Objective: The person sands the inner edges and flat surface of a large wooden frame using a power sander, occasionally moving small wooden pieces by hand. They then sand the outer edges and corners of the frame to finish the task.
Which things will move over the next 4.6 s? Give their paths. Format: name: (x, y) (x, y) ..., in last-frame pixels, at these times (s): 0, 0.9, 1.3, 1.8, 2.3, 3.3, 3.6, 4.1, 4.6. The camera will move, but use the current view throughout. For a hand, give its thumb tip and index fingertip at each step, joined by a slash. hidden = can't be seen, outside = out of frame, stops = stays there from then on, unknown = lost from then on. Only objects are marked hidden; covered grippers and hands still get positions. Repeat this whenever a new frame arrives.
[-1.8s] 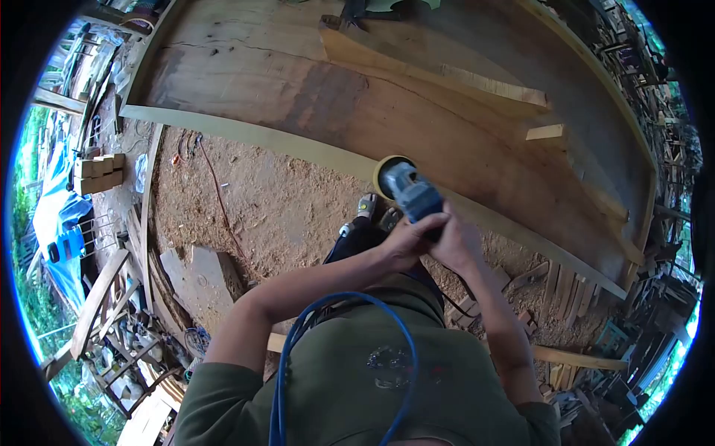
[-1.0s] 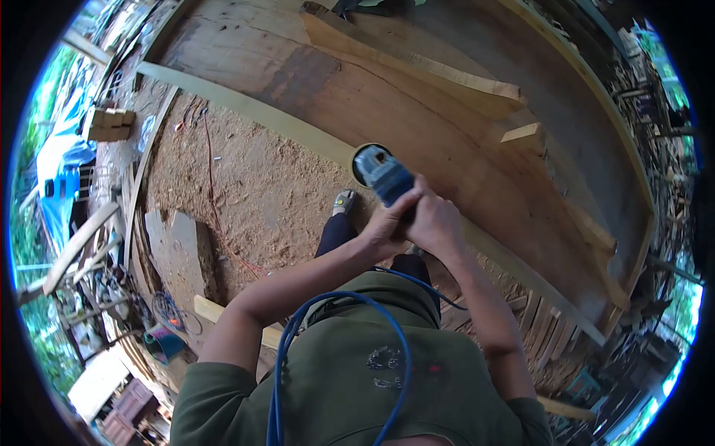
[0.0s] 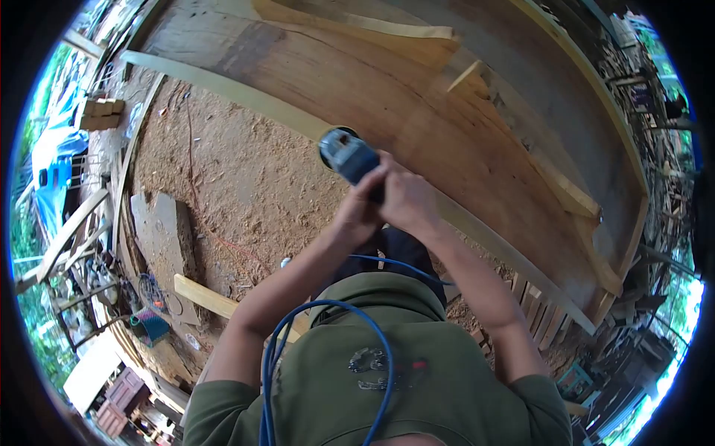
blue corded power sander: (351, 157) (516, 258) (527, 268) (464, 228) (512, 259) (578, 334) (585, 343) (591, 344) (588, 327)
left hand: (378, 169)/(389, 171) (537, 274)/(530, 266) (549, 286)/(542, 276) (489, 239)/(484, 233) (524, 268)/(524, 263) (568, 343)/(561, 334) (569, 326)/(563, 315) (567, 310)/(565, 299) (560, 305)/(559, 294)
right hand: (383, 192)/(384, 153) (521, 288)/(532, 258) (529, 296)/(543, 266) (482, 259)/(488, 224) (523, 285)/(532, 257) (568, 345)/(580, 340) (578, 349)/(585, 347) (586, 347)/(590, 347) (580, 337)/(586, 330)

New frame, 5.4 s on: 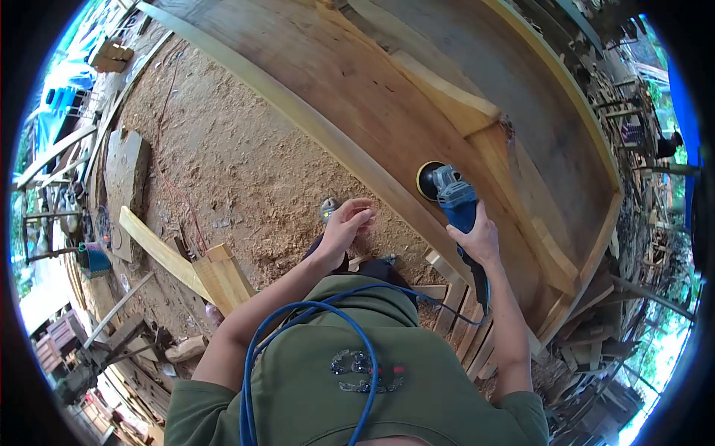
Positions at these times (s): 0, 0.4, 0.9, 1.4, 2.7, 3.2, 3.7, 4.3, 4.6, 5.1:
blue corded power sander: (455, 196) (392, 136) (348, 101) (324, 82) (312, 68) (320, 58) (305, 48) (461, 205) (475, 229) (437, 176)
left hand: (368, 211)/(372, 204) (345, 186)/(341, 149) (350, 125)/(359, 129) (343, 81)/(349, 86) (323, 77)/(329, 83) (329, 66)/(334, 73) (317, 51)/(320, 57) (469, 226)/(470, 229) (475, 250)/(475, 256) (440, 200)/(439, 201)
right hand: (451, 227)/(475, 201) (393, 165)/(412, 134) (354, 125)/(369, 96) (336, 108)/(344, 75) (307, 91)/(327, 62) (313, 79)/(338, 56) (307, 72)/(328, 46) (455, 240)/(480, 210) (466, 258)/(490, 233) (436, 208)/(458, 177)

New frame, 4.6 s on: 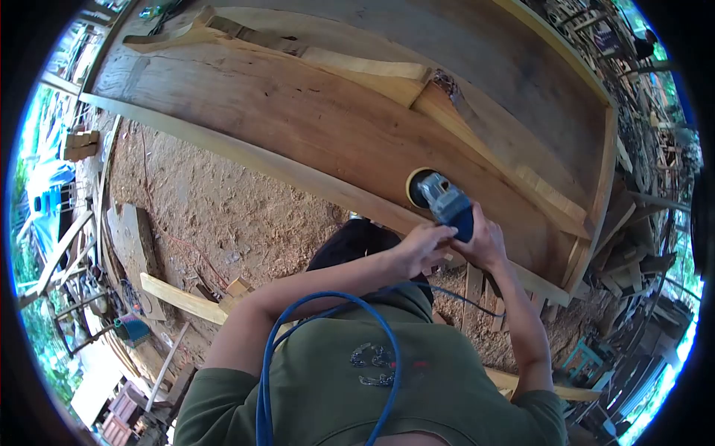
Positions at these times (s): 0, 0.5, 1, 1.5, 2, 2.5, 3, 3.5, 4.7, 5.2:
blue corded power sander: (448, 204) (385, 166) (485, 222) (551, 267) (529, 235) (552, 253) (551, 261) (471, 207) (378, 165) (238, 116)
left hand: (453, 228)/(457, 233) (393, 191)/(395, 191) (498, 245)/(497, 243) (557, 288)/(552, 285) (538, 262)/(536, 256) (558, 275)/(553, 268) (548, 274)/(541, 264) (490, 235)/(483, 221) (413, 194)/(409, 186) (258, 136)/(258, 129)
right hand: (448, 238)/(468, 203) (395, 198)/(411, 157) (493, 252)/(502, 212) (549, 292)/(563, 268) (528, 259)/(541, 231) (544, 277)/(559, 252) (548, 286)/(563, 262) (481, 234)/(486, 196) (398, 197)/(398, 150) (250, 138)/(252, 103)

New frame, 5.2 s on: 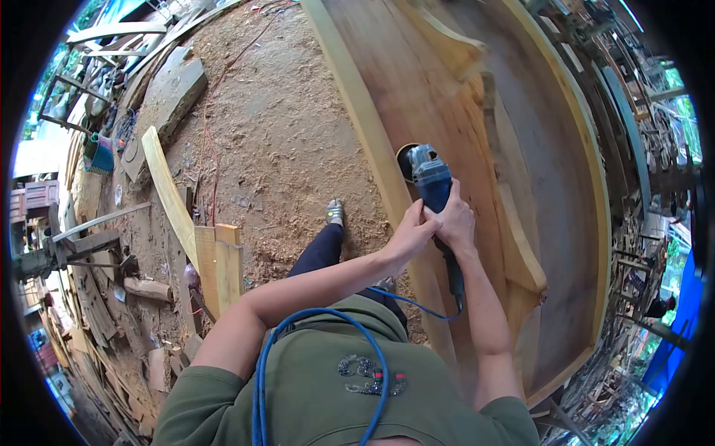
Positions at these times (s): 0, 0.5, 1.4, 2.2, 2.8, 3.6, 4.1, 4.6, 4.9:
blue corded power sander: (431, 178) (397, 93) outside outside outside outside outside outside outside
left hand: (438, 222)/(431, 203) (400, 126)/(400, 120) (343, 3)/(343, 4) outside/(345, 4) outside outside outside outside outside
right hand: (423, 207)/(448, 181) (391, 120)/(420, 101) (334, 8)/outside (336, 5)/outside outside outside outside outside outside

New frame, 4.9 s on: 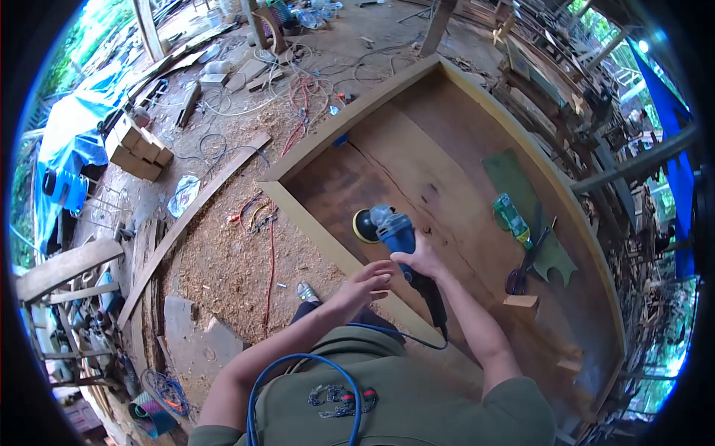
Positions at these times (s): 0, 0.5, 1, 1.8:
blue corded power sander: (395, 233) (414, 230) (416, 232) (527, 245)
left hand: (385, 274)/(389, 265) outside outside (207, 413)/(191, 414)
right hand: (394, 256)/(408, 227) (420, 232)/(408, 241) (418, 223)/(416, 243) (519, 243)/(516, 249)

